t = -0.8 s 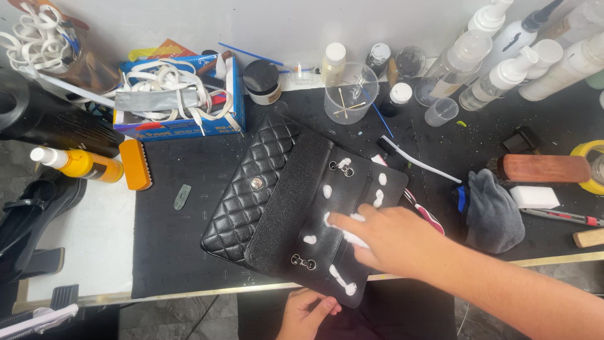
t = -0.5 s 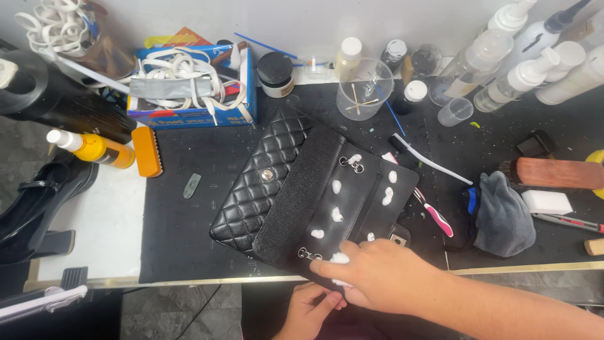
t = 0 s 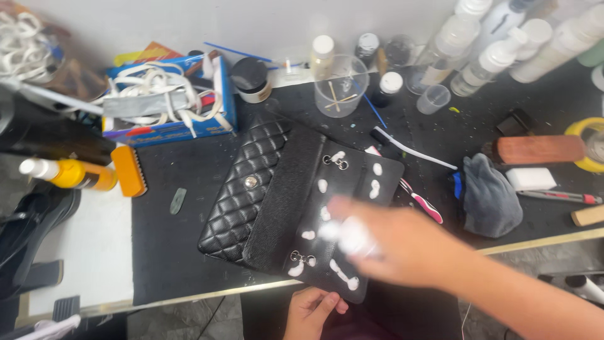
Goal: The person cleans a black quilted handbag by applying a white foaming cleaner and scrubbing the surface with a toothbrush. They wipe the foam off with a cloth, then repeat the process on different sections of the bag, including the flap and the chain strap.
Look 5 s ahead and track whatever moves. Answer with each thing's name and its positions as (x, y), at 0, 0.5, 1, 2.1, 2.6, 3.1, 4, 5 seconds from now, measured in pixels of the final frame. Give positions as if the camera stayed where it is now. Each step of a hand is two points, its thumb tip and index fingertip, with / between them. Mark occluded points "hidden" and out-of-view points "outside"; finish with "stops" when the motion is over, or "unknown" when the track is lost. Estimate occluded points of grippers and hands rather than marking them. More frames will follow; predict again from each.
black quilted handbag: (294, 206) (297, 203) (301, 197) (291, 196) (293, 193) stops
white foam pump bottle: (357, 238) (495, 116) stops
pink and white toothbrush: (419, 199) (419, 199) (431, 193) (414, 201) (406, 231) (420, 192) (369, 270) (369, 285)
left hand: (335, 296)/(340, 300) (343, 301)/(353, 293) (336, 291)/(349, 285) (334, 289)/(344, 286) (334, 288)/(344, 288) (334, 288)/(346, 280) (336, 290)/(347, 289) (333, 290)/(344, 303)
right hand: (360, 258)/(336, 222) (480, 125)/(544, 83) (433, 203)/(436, 181) (420, 226)/(416, 215) (423, 232)/(418, 219) (424, 211)/(422, 196) (390, 279)/(384, 262) (387, 288)/(382, 274)

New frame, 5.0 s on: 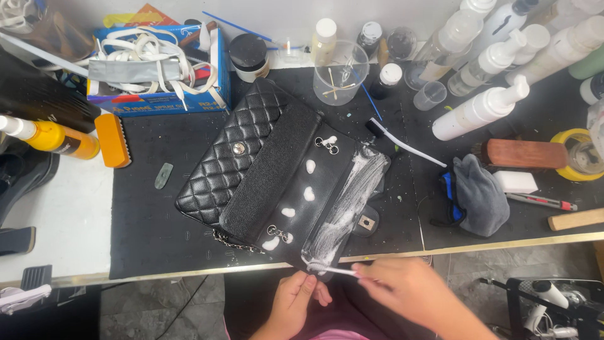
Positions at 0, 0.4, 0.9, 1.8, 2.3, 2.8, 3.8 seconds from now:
pink and white toothbrush: (348, 273) (379, 260) (392, 250) (358, 253) (335, 226) (336, 207) (336, 187)
left hand: (312, 278)/(322, 292) (312, 278)/(320, 294) (312, 281)/(324, 294) (264, 278)/(269, 272) (208, 222)/(195, 212) (288, 289)/(290, 267) (279, 287)/(289, 266)
right hand: (367, 277)/(362, 263) (387, 271)/(385, 253) (403, 264)/(401, 245) (370, 272)/(362, 255) (350, 244)/(346, 223) (347, 231)/(342, 214) (348, 199)/(344, 187)

